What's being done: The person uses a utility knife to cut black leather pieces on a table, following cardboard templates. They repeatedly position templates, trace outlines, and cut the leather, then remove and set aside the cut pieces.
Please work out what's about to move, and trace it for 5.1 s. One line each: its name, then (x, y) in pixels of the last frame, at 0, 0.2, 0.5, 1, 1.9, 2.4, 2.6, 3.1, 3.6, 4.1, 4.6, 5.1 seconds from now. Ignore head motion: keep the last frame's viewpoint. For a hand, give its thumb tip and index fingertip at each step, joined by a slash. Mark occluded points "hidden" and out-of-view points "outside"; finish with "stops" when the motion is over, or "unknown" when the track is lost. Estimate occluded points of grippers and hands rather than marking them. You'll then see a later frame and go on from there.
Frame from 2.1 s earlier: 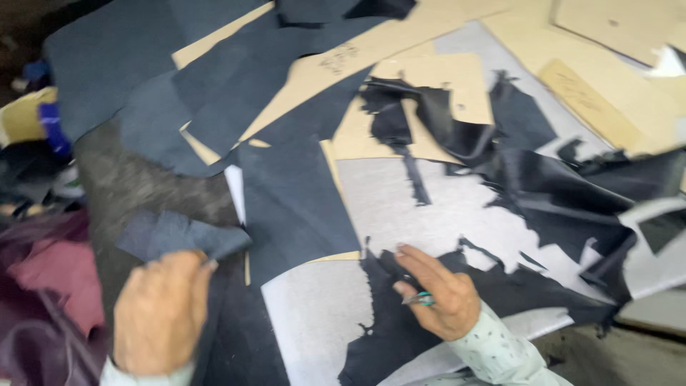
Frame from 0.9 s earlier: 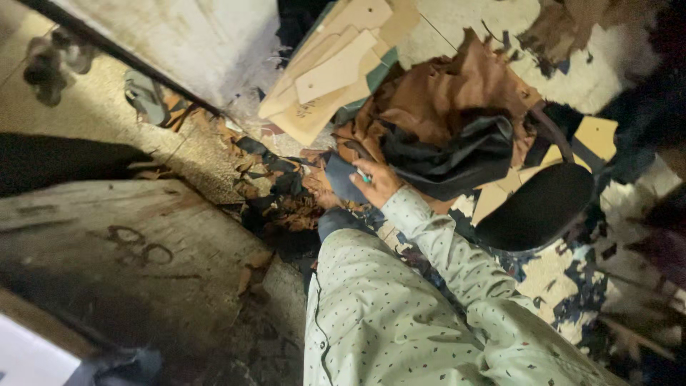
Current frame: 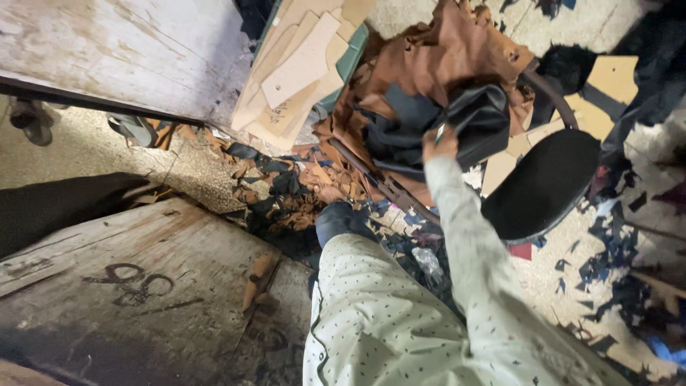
teal utility knife: (439, 134) (414, 186) (446, 258) (496, 261) (476, 294) (617, 244) outside outside outside outside outside hidden
left hand: (284, 284)/(240, 254) (293, 211)/(266, 169) (423, 84)/(463, 39) (547, 139)/(632, 147) (547, 189)/(555, 195) outside outside outside outside outside outside outside
right hand: (429, 130)/(437, 124) (406, 178)/(408, 170) (447, 239)/(457, 241) (514, 268)/(534, 285) (482, 275)/(479, 271) (624, 218)/(657, 228) outside outside outside outside outside unknown

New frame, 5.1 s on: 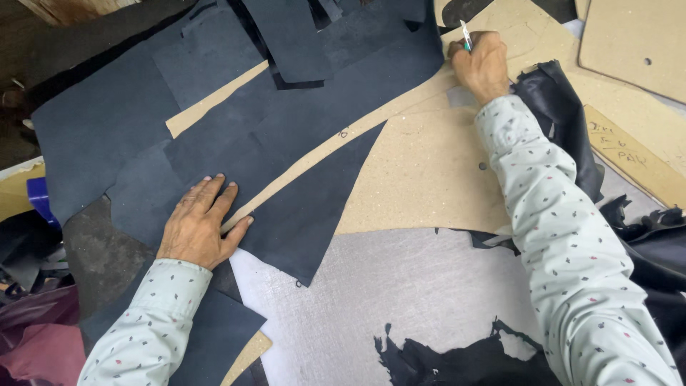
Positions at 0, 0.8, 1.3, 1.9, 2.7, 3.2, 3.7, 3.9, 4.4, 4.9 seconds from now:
teal utility knife: (466, 38) (506, 73) (460, 129) (403, 198) (409, 195) (384, 184) (398, 175) (380, 218) (402, 177) (427, 229)
long cardboard template with leather strip: (327, 118) (346, 124) (338, 98) (346, 118) (346, 118) (365, 72) (350, 64) (356, 67) (368, 59) (378, 61)
long dark leather strip: hidden hidden (352, 133) (329, 142) (347, 141) (355, 83) (335, 77) (342, 76) (343, 70) (372, 85)
dark leather panel marked 78: (305, 214) (305, 214) (305, 214) (303, 208) (298, 244) (314, 197) (347, 184) (351, 193) (365, 190) (394, 231)
left hand: (244, 217)/(232, 188) (237, 211)/(232, 182) (252, 173)/(225, 150) (291, 265)/(300, 251) (264, 196)/(252, 165) (241, 136)/(224, 136) (245, 113)/(228, 119) (248, 113)/(232, 119) (248, 113)/(230, 122) (252, 127)/(236, 129)
right hand: (451, 43)/(459, 48) (479, 48)/(496, 46) unknown

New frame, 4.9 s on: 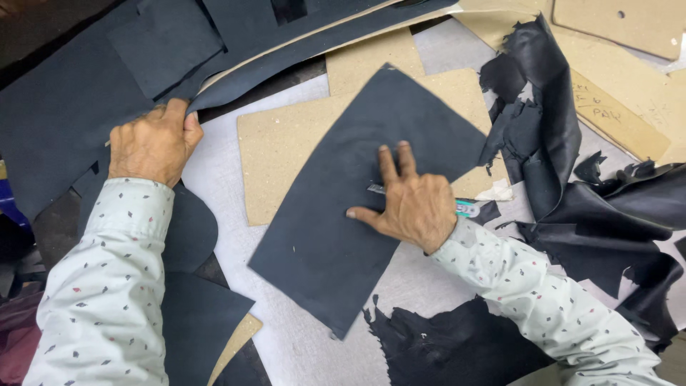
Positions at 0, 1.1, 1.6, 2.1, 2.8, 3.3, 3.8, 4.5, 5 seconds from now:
teal utility knife: (384, 191) (450, 315) (667, 354) outside outside (683, 344) (615, 361) (578, 342) (598, 385)
dark leather panel on matching cardboard template: (204, 327) (204, 327) (204, 327) (204, 327) (204, 327) (204, 327) (178, 347) (137, 309) hidden
long cardboard template with leather strip: (311, 24) (246, 76) stops
long dark leather strip: (311, 50) (273, 111) (280, 107) stops
dark leather panel marked 78: (362, 198) (374, 154) stops
ragged black leather remnant: (445, 343) (445, 343) (464, 373) (494, 358) (478, 363) (468, 335) (456, 338) (448, 333) (452, 383)
left hand: (192, 110)/(176, 114) (211, 197)/(191, 176) (418, 381)/(379, 335) (458, 371)/(433, 344) outside outside outside/(194, 380) outside unknown
right hand: (352, 209)/(391, 143) (441, 298)/(454, 270) (633, 341)/(663, 327) (665, 355)/(675, 353) (685, 362)/(669, 351) (643, 332)/(639, 326) (593, 348)/(595, 330) (566, 329)/(563, 320) (585, 362)/(587, 348)

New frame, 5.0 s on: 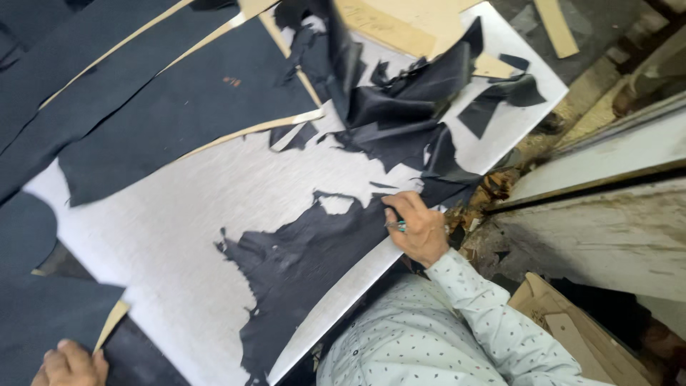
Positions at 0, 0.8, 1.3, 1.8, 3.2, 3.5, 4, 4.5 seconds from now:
teal utility knife: (399, 225) (580, 106) outside (657, 20) (431, 226) (429, 224) (388, 185) (394, 158)
crumpled black leather hide: (397, 113) (397, 113) (397, 113) (397, 113) (397, 113) (397, 113) (397, 113) (416, 115)
ragged black leather remnant: (305, 263) (309, 219) stops
cardboard template marked Bx2: hidden outside outside outside (342, 237) (347, 233) (346, 234) (337, 233)
right hand: (389, 211)/(386, 200) (564, 97)/(571, 77) outside outside/(632, 0) (408, 224)/(403, 211) (411, 222)/(404, 210) (381, 195)/(384, 185) (389, 160)/(383, 153)

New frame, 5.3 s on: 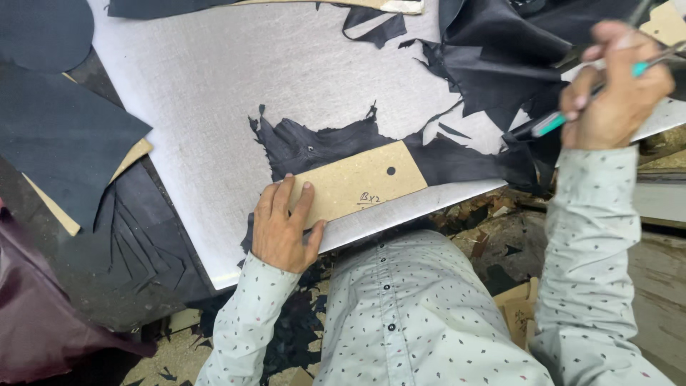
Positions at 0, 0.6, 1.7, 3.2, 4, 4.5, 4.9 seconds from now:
teal utility knife: (632, 72) (447, 209) (451, 202) (348, 163) (452, 129) (456, 182) (427, 235)
crumpled black leather hide: (504, 59) (492, 71) stops
cardboard template marked Bx2: (354, 182) (348, 187) (351, 178) (352, 178) (357, 186) (344, 185) (389, 151)
left hand: (316, 223)/(305, 185) (318, 227)/(287, 189) (312, 223)/(284, 182) (403, 258)/(364, 185) (392, 273)/(365, 194) (392, 254)/(365, 192) (392, 267)/(375, 241)
right hand: (624, 40)/(602, 43) (432, 194)/(427, 180) (436, 194)/(435, 178) (359, 169)/(348, 156) (479, 138)/(459, 125) (461, 192)/(454, 170) (433, 237)/(429, 198)

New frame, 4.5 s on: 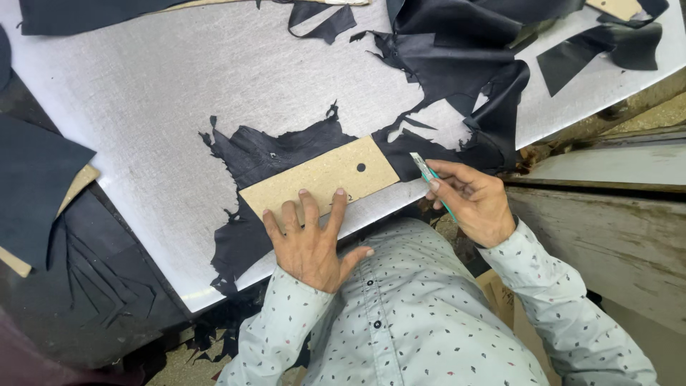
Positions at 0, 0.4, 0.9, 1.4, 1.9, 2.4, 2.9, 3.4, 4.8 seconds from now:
teal utility knife: (431, 179) (403, 234) (294, 228) (324, 226) (244, 199) (176, 223) (154, 237) (165, 231) (195, 228)
cardboard template marked Bx2: (319, 184) (357, 158) stops
maroon leather hide: (27, 359) (27, 359) (27, 359) (27, 359) (27, 359) outside outside outside outside
left hand: (369, 254)/(339, 191) (368, 268)/(351, 242) (297, 263)/(286, 258) (288, 244)/(293, 224) outside (6, 241)/outside outside outside outside
right hand: (436, 189)/(429, 167) (409, 236)/(404, 196) (300, 232)/(286, 219) (322, 223)/(316, 222) (241, 198)/(240, 196) (164, 226)/(183, 224) (142, 241)/(165, 238) (153, 238)/(175, 237) (184, 236)/(198, 236)

